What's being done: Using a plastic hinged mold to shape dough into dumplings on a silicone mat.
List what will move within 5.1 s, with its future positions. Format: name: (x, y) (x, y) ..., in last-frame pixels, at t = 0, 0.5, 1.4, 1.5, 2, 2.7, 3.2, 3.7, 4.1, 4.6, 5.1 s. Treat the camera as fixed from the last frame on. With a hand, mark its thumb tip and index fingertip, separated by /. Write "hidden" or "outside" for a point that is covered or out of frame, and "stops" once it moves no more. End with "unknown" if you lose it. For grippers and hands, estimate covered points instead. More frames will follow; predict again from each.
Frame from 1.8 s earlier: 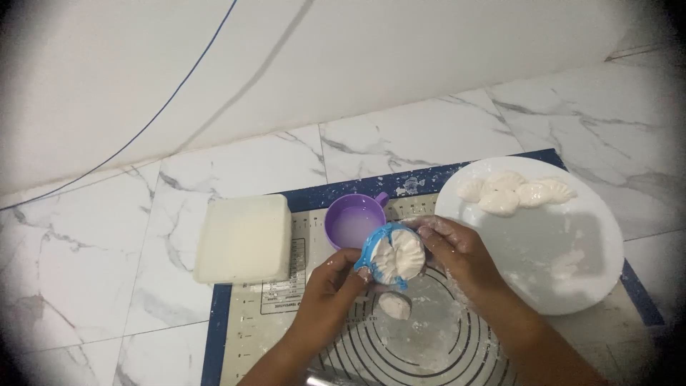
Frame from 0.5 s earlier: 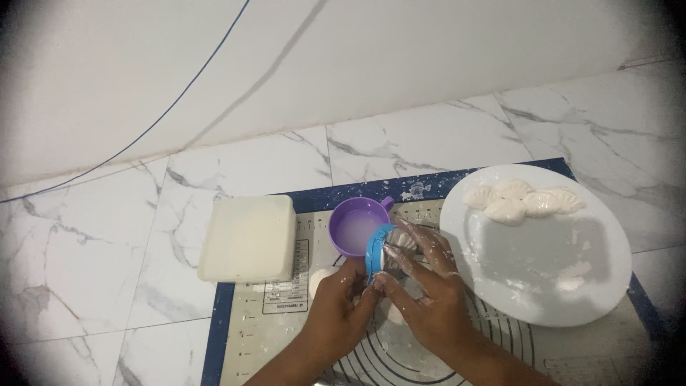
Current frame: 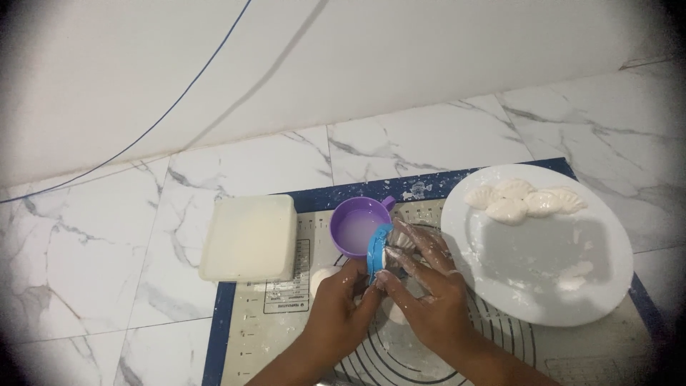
blue plastic dumpling mold: (378, 252) (379, 251) (380, 253) (381, 253) (387, 262) (383, 262) (385, 260) (385, 265) stops
white molded dough piece: (396, 249) (393, 254) (398, 252) (399, 252) (400, 267) (398, 276) (413, 264) (415, 259) stops
left hand: (382, 285)/(386, 273) (383, 285)/(387, 273) (376, 283)/(383, 268) (377, 282)/(384, 269) (369, 278)/(382, 271) (367, 274)/(381, 273) (372, 277)/(383, 275) (378, 287)/(385, 283) stops
right hand: (383, 282)/(386, 253) (383, 282)/(383, 252) (402, 278)/(395, 245) (405, 278)/(396, 245) (384, 300)/(392, 256) (384, 299)/(392, 269) (399, 282)/(403, 220) (401, 268)/(409, 237) (402, 266)/(405, 240) (407, 270)/(406, 243) (406, 264)/(403, 231)

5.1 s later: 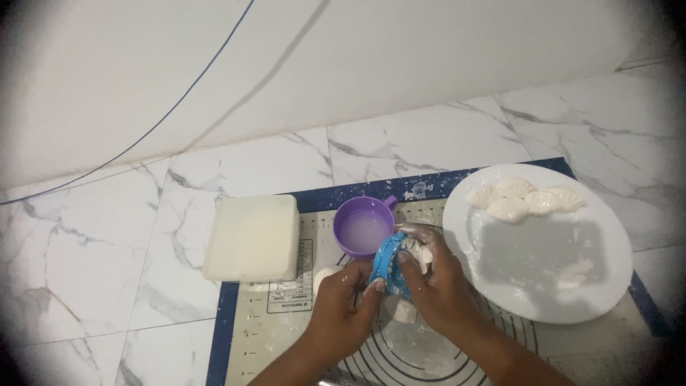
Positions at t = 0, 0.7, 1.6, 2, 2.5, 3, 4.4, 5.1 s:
blue plastic dumpling mold: (389, 264) (389, 261) (373, 247) (364, 246) (385, 261) (368, 243) (376, 239) (394, 255)
white molded dough piece: (419, 254) (419, 252) (434, 263) (397, 289) (399, 283) (402, 277) stops
left hand: (378, 288)/(386, 278) (373, 287)/(382, 271) (346, 264)/(359, 260) (334, 258)/(350, 253) (363, 277)/(372, 272) (338, 258)/(353, 252) (349, 257)/(364, 250) (362, 266)/(379, 255)
right hand: (406, 261)/(402, 228) (408, 261)/(401, 231) (444, 223)/(444, 269) (407, 282)/(400, 263) (414, 258)/(415, 239) (406, 284)/(402, 270) (388, 274)/(389, 243) (388, 283)/(387, 243)

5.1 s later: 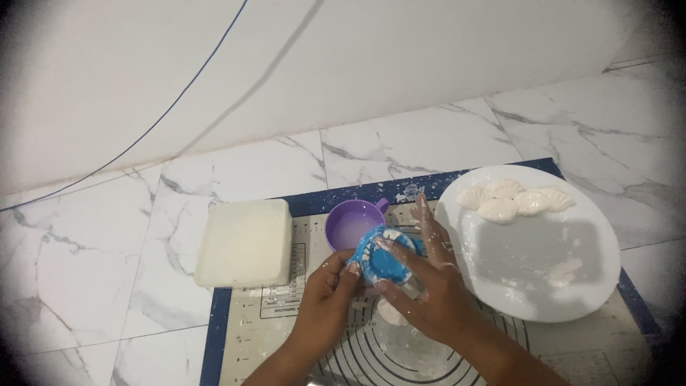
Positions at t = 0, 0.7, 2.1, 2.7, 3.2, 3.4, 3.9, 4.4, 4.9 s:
blue plastic dumpling mold: (387, 257) (387, 259) (390, 264) (389, 263) (386, 258) (373, 245) (361, 237) stops
white molded dough piece: (395, 279) (395, 279) (395, 279) (395, 279) (395, 279) (395, 279) (395, 279) (387, 288) (382, 289)
small white dough lump: (390, 312) (390, 312) (390, 312) (390, 312) (390, 312) (390, 312) (390, 312) (380, 311) (375, 304)
left hand: (356, 268)/(372, 257) (359, 271)/(376, 259) (358, 272)/(376, 261) (360, 277)/(375, 261) (359, 270)/(374, 260) (342, 259)/(358, 246) (331, 251)/(346, 236) stops
right hand: (381, 285)/(380, 246) (379, 288)/(375, 251) (376, 292)/(376, 264) (376, 294)/(376, 266) (391, 287)/(393, 266) (411, 261)/(411, 253) (407, 289)/(400, 281) (392, 324)/(389, 288) (395, 307)/(389, 271)

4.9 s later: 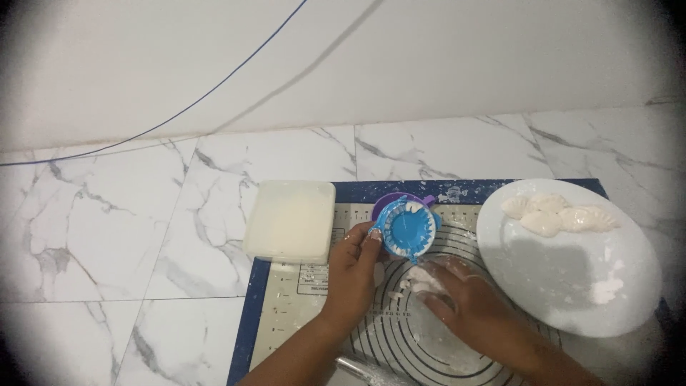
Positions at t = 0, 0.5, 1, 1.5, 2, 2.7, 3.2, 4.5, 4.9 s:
blue plastic dumpling mold: (407, 229) (404, 228) (398, 225) (395, 228) (395, 235) (405, 253) (408, 251) (428, 269) (430, 276)
white molded dough piece: (422, 279) (429, 282) (436, 285) (445, 288) (447, 288) (447, 288) (447, 288) (447, 288) hidden
left hand: (376, 236)/(392, 227) (373, 237)/(386, 227) (366, 234)/(381, 224) (362, 235)/(378, 226) (363, 240)/(380, 233) (371, 248)/(384, 245) (373, 240)/(386, 246) (404, 255)/(413, 265) (408, 256)/(427, 251)
right hand: (424, 300)/(419, 266) (391, 306)/(398, 292) (391, 299)/(396, 283) (431, 304)/(434, 268) (603, 369)/(590, 379) (587, 371)/(579, 368) (460, 298)/(462, 298) (457, 274)/(463, 265) (456, 274)/(457, 263)

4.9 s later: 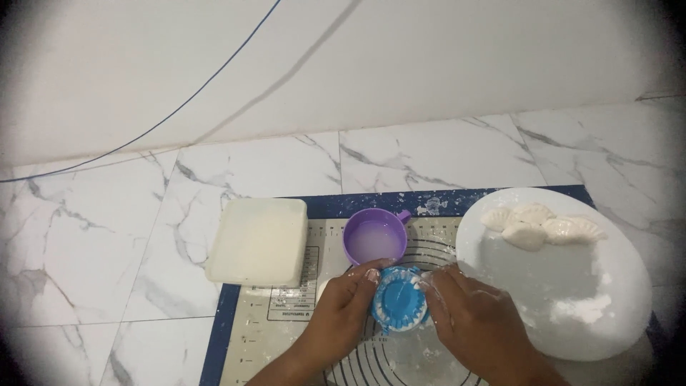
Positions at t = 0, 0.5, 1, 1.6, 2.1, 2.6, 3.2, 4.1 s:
blue plastic dumpling mold: (400, 298) (397, 300) (395, 299) (392, 300) (393, 303) (392, 305) (393, 304) (380, 287)
left hand: (373, 278)/(397, 271) (372, 274)/(395, 278) (373, 279)/(394, 274) (368, 274)/(391, 273) (374, 278)/(394, 275) (373, 278)/(394, 276) (373, 278)/(390, 276) (382, 300)/(380, 264)
right hand: (430, 294)/(431, 282) (429, 299)/(434, 292) (424, 302)/(425, 288) (425, 300)/(421, 289) stops

